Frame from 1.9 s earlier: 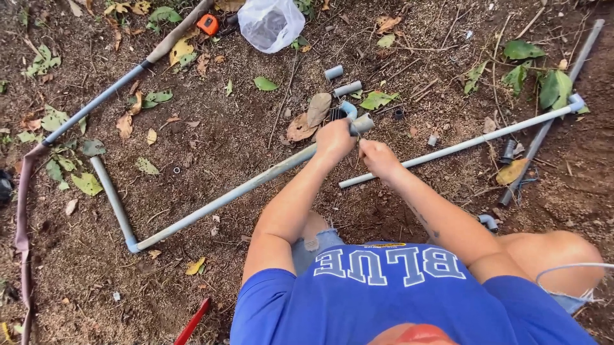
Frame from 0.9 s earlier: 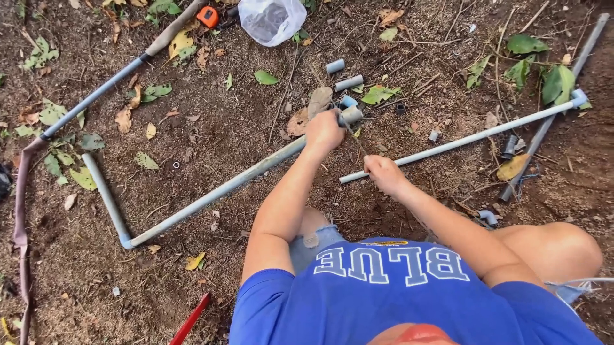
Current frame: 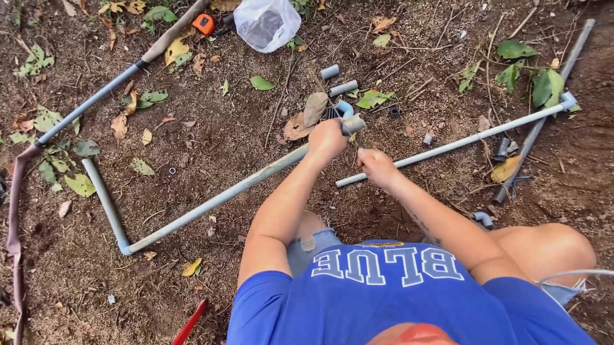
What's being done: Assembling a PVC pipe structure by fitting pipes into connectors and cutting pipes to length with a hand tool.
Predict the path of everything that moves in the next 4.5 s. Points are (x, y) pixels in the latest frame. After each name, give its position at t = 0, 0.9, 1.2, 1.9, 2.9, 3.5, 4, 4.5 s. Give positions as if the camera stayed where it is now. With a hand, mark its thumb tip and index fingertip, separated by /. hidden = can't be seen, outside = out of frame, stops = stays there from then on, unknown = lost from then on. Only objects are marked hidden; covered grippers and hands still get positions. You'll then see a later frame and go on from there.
small hand saw with black handle: (351, 137) (347, 128) (349, 135) (350, 139) (350, 144) (348, 122) (353, 140) (349, 146)

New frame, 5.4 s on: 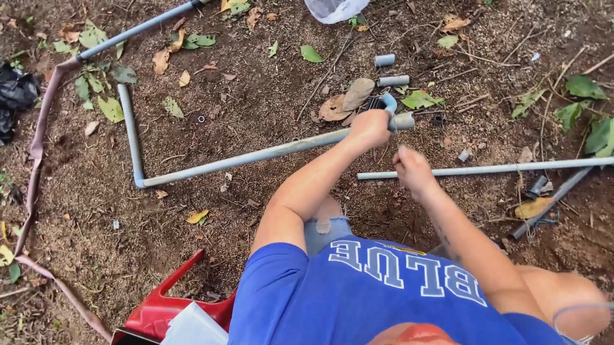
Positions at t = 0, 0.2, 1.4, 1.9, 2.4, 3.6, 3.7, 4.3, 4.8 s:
thick L-shaped gray PVC pipe: (254, 156) (256, 153) (256, 155) (250, 151) (250, 154) (246, 155) (250, 158) (264, 155) (272, 151)
small hand saw with black handle: (396, 132) (395, 137) (392, 127) (388, 140) (391, 145) (387, 149) (392, 138) (382, 136) (386, 127)
left hand: (389, 132)/(388, 126) (387, 127)/(387, 122) (387, 134)/(388, 126) (383, 127)/(383, 120) (381, 129)/(383, 122) (382, 131)/(382, 123) (386, 139)/(386, 128) (385, 143)/(380, 129) (368, 138)/(363, 130)
right hand: (401, 149)/(392, 163) (397, 152)/(390, 166) (396, 144)/(387, 157) (394, 155)/(386, 167) (396, 161)/(388, 174) (394, 163)/(387, 177) (397, 153)/(389, 167) (389, 152)/(381, 164) (389, 147)/(380, 160)

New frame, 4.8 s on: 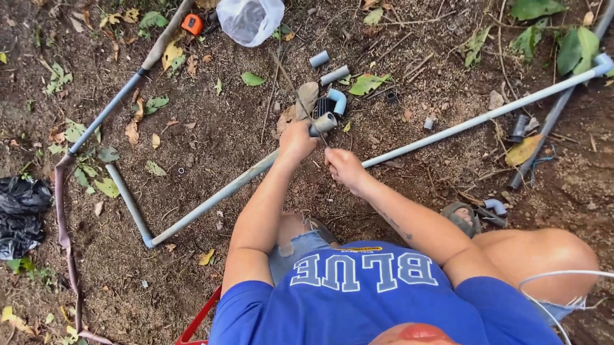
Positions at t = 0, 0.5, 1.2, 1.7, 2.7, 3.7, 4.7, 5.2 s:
thick L-shaped gray PVC pipe: (230, 189) (224, 187) (216, 194) (214, 197) (211, 197) (212, 201) (215, 199) (216, 198)
small hand saw with black handle: (318, 132) (327, 140) (327, 136) (328, 127) (329, 145) (318, 130) (322, 132) (321, 137)
left hand: (317, 143)/(310, 136) (319, 129)/(315, 121) (321, 126)/(317, 112) (324, 128)/(323, 120) (317, 130)/(315, 123) (322, 137)/(322, 129) (322, 136)/(322, 126) (320, 134)/(318, 124)
right hand: (327, 150)/(324, 164) (336, 152)/(335, 167) (337, 150)/(336, 165) (338, 141)/(337, 157) (340, 158)/(342, 174) (330, 142)/(328, 159) (332, 144)/(332, 161) (331, 147)/(330, 164)

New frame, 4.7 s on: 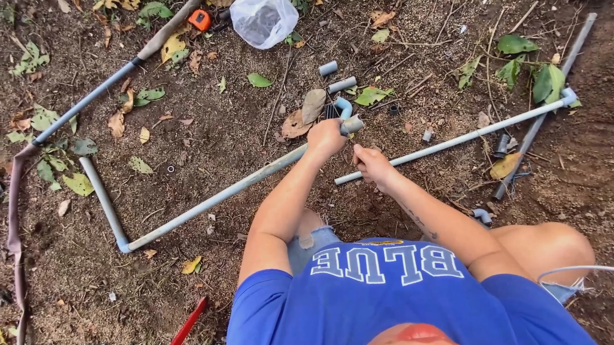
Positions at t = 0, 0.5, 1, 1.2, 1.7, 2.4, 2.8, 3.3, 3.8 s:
left hand: (343, 137)/(342, 128) (339, 136)/(336, 127) (342, 135)/(340, 127) (336, 135)/(334, 127) (343, 137)/(340, 129) (333, 133)/(330, 126) (334, 132)/(332, 126) (340, 137)/(337, 132) (343, 139)/(342, 133)

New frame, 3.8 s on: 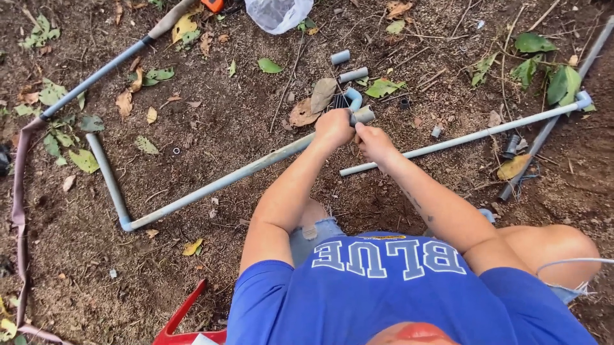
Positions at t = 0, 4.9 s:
small hand saw with black handle: (351, 113) (414, 179)
black slotted foot valve: (339, 102) (339, 129)
left hand: (353, 129)/(351, 123) (342, 128)/(332, 123)
right hand: (359, 126)/(356, 144) (422, 200)/(433, 203)

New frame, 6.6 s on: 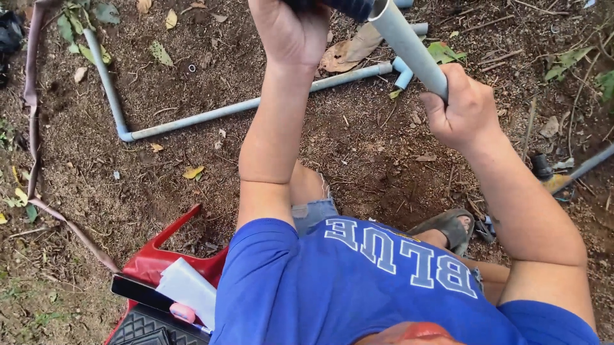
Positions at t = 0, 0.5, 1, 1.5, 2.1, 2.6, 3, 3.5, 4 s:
small hand saw with black handle: (501, 139) (538, 177) (538, 177) (538, 177) (534, 163) (532, 173) (547, 185) (548, 189) (530, 120)
thin long PVC pipe with blue elbow: (436, 81) (459, 133) (455, 133) (481, 122) (544, 134) (465, 133) (460, 134) (432, 140) (432, 140)
black slotted foot valve: outside outside outside outside (292, 31) (257, 50) (280, 53) (289, 62) (301, 67)
right hand: (427, 91)/(439, 76) (408, 108)/(416, 91) (397, 112)/(408, 97) (489, 119)/(487, 110) (526, 169)/(532, 176) (507, 169)/(523, 162) (505, 162)/(513, 165) (506, 172)/(523, 167) (526, 127)/(525, 133)

